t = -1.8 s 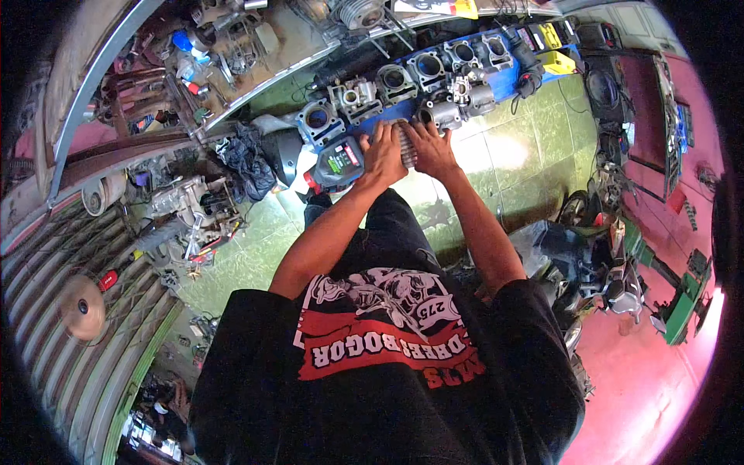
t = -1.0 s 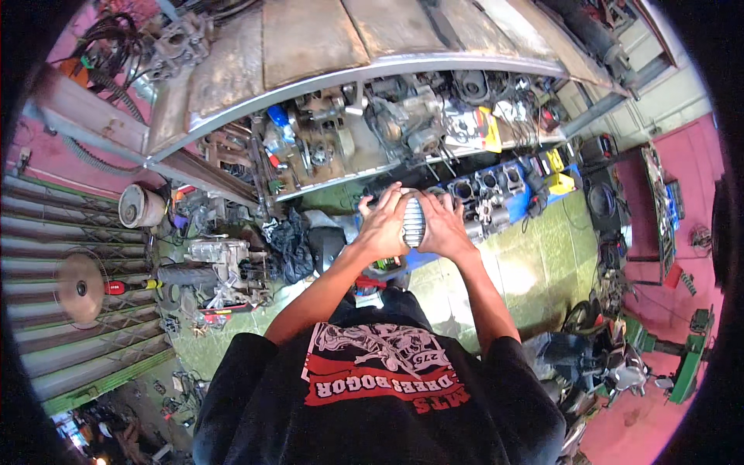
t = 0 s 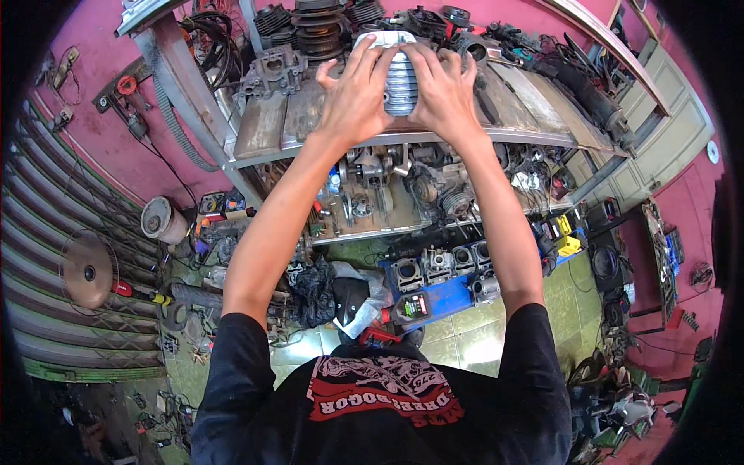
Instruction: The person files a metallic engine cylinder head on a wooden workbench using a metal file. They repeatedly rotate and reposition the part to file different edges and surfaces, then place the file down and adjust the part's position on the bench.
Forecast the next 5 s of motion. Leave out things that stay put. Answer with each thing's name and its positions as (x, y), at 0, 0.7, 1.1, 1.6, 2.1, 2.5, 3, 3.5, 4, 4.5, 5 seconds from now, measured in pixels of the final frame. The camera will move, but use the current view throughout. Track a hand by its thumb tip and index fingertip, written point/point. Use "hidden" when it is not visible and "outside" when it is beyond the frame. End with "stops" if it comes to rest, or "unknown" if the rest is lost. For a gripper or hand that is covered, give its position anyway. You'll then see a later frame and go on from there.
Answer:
long gray brush-like filing tool: (487, 106) (487, 106) (487, 106) (487, 106) (487, 106) (487, 106) (484, 93) (485, 94) (484, 90) (471, 84) (462, 81)
left hand: (388, 107)/(395, 50) (376, 98)/(384, 54) (386, 106)/(393, 60) (380, 111)/(386, 71) (451, 115)/(463, 94) (478, 122)/(487, 114) (471, 122)/(477, 110) (474, 124)/(481, 113) (477, 120)/(480, 114) (466, 128)/(461, 122) (456, 123)/(454, 116)
right hand: (416, 93)/(405, 45) (398, 99)/(393, 51) (407, 98)/(402, 55) (398, 108)/(393, 68) (458, 110)/(467, 85) (491, 125)/(499, 110) (484, 122)/(483, 106) (487, 124)/(494, 107) (485, 119)/(486, 105) (465, 107)/(475, 107) (458, 100)/(474, 108)

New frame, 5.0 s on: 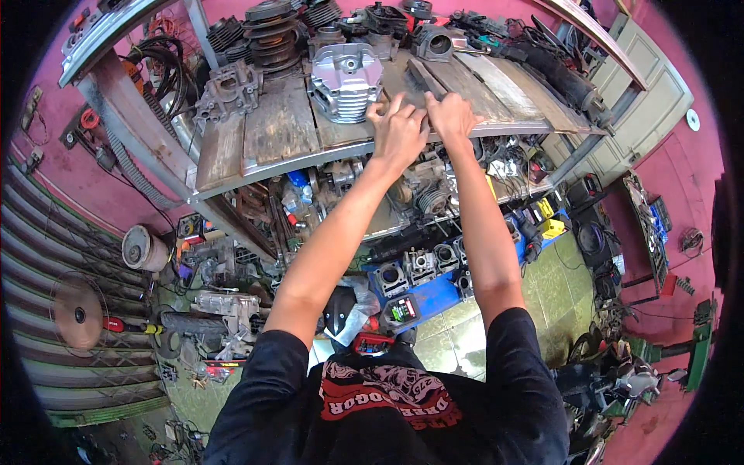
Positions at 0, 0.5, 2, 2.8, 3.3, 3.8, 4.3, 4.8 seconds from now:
long gray brush-like filing tool: (427, 81) (394, 62) (309, 90) (309, 86) (312, 82) (328, 77) (323, 75) (328, 71)
left hand: (424, 124)/(421, 117) (347, 103)/(297, 63) (346, 113)/(311, 69) (341, 111)/(309, 68) (343, 109)/(308, 67) (349, 112)/(312, 68) stops
right hand: (425, 99)/(442, 106) (407, 90)/(429, 90) (344, 120)/(347, 89) (340, 117)/(344, 87) (340, 110)/(346, 82) (350, 108)/(357, 80) (345, 104)/(351, 76) (348, 107)/(358, 77)

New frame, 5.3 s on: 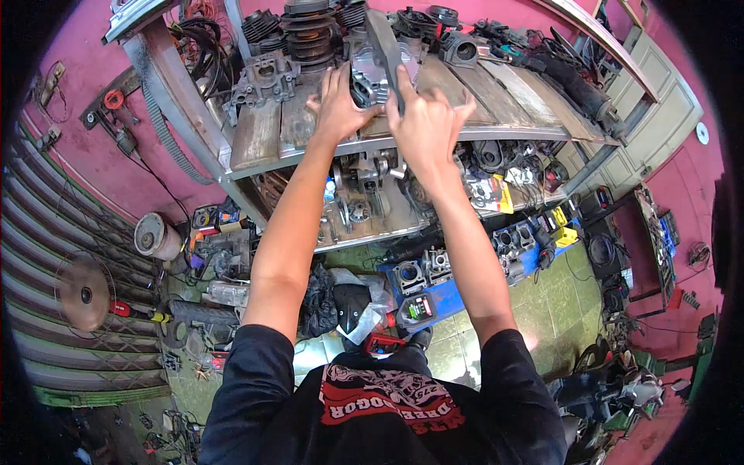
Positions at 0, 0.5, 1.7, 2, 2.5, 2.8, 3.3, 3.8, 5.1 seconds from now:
long gray brush-like filing tool: (388, 58) (391, 66) (381, 66) (381, 62) (393, 62) (399, 87) (413, 83) (416, 83) (386, 115)
right hand: (395, 97)/(402, 72) (397, 101)/(406, 76) (385, 106)/(395, 82) (385, 99)/(394, 74) (395, 94)/(405, 73) (402, 121)/(412, 97) (415, 114)/(426, 93) (418, 118)/(430, 98) (389, 162)/(399, 134)

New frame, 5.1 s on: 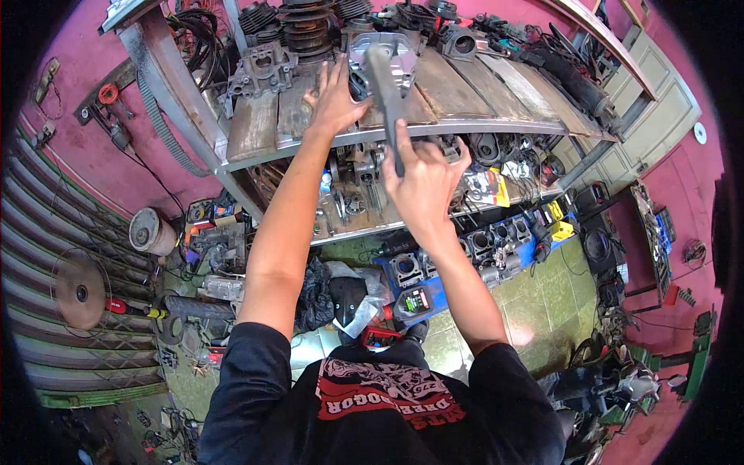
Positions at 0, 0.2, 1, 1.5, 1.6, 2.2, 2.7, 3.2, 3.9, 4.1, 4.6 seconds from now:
long gray brush-like filing tool: (388, 105) (376, 61) (430, 79) (419, 72) (412, 55) (419, 70) (417, 72) (418, 71) (428, 70) stops
left hand: (377, 102)/(343, 57) (376, 98)/(345, 56) (386, 102)/(343, 57) (385, 103)/(342, 58) (385, 102)/(345, 56) (366, 67)/(343, 48) (382, 46)/(377, 31) (384, 45)/(375, 33) (385, 33)/(385, 27) (385, 37)/(385, 30) (375, 55)/(378, 49)
right hand: (391, 152)/(402, 124) (382, 100)/(390, 74) (428, 111)/(440, 92) (417, 111)/(430, 89) (411, 89)/(423, 68) (417, 110)/(429, 86) (414, 112)/(425, 89) (415, 111)/(428, 86) (425, 108)/(438, 86) stops

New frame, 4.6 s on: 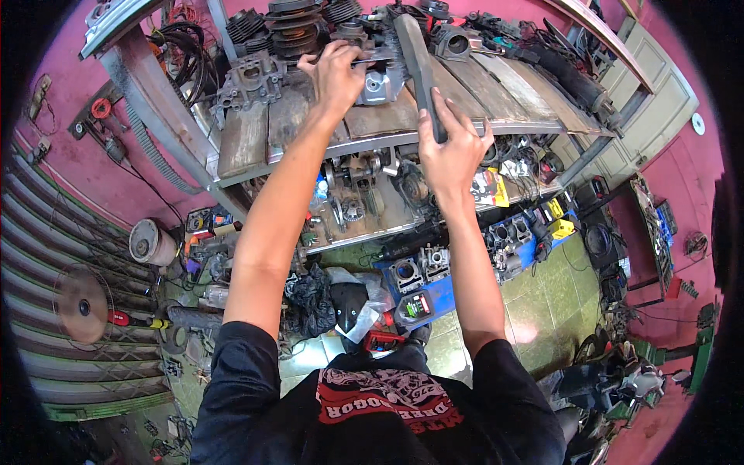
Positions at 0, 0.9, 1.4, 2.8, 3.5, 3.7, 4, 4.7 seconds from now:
long gray brush-like filing tool: (420, 73) (432, 83) (434, 84) (394, 88) (402, 85) (406, 85) (404, 84) (394, 70)
left hand: (362, 62)/(365, 56) (382, 83)/(341, 50) (384, 96)/(339, 73) (376, 106)/(346, 58) (373, 91)/(340, 74) (375, 87)/(340, 72) (370, 76)/(341, 74) (361, 68)/(349, 74)
right hand: (420, 116)/(432, 92) (430, 119)/(443, 98) (430, 120)/(443, 98) (395, 140)/(404, 108) (402, 130)/(413, 100) (405, 130)/(417, 101) (408, 132)/(419, 102) (397, 119)/(404, 90)

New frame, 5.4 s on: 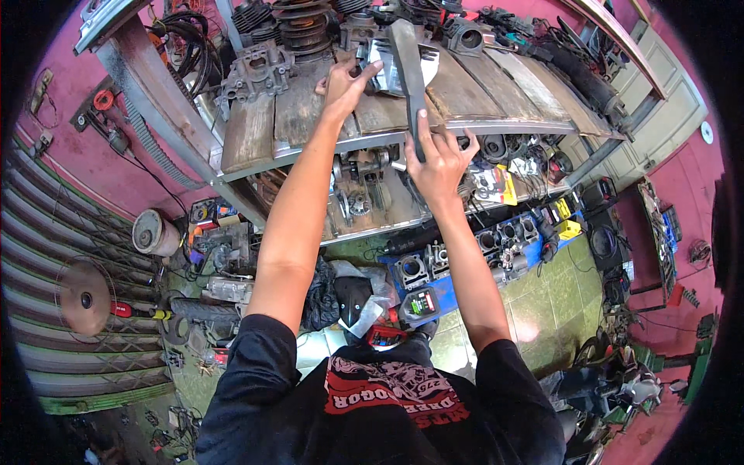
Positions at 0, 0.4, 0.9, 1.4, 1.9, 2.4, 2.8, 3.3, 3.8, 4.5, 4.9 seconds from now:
long gray brush-like filing tool: (412, 84) (412, 81) (403, 79) (397, 88) (398, 93) (393, 87) (389, 92) (404, 88) (404, 70) (394, 110) (412, 104)
left hand: (383, 66)/(369, 61) (381, 61)/(368, 64) (373, 48)/(361, 52) (373, 53)/(355, 44) (365, 54)/(358, 53) (367, 55)/(357, 48) (367, 60)/(357, 50) (367, 52)/(358, 58) stops
right hand: (412, 137)/(421, 108) (412, 134)/(421, 105) (406, 130)/(413, 101) (400, 138)/(407, 110) (398, 144)/(406, 114) (396, 139)/(402, 110) (393, 142)/(398, 113) (403, 140)/(412, 111) (400, 124)/(411, 93) (394, 161)/(403, 132) (402, 153)/(415, 125)

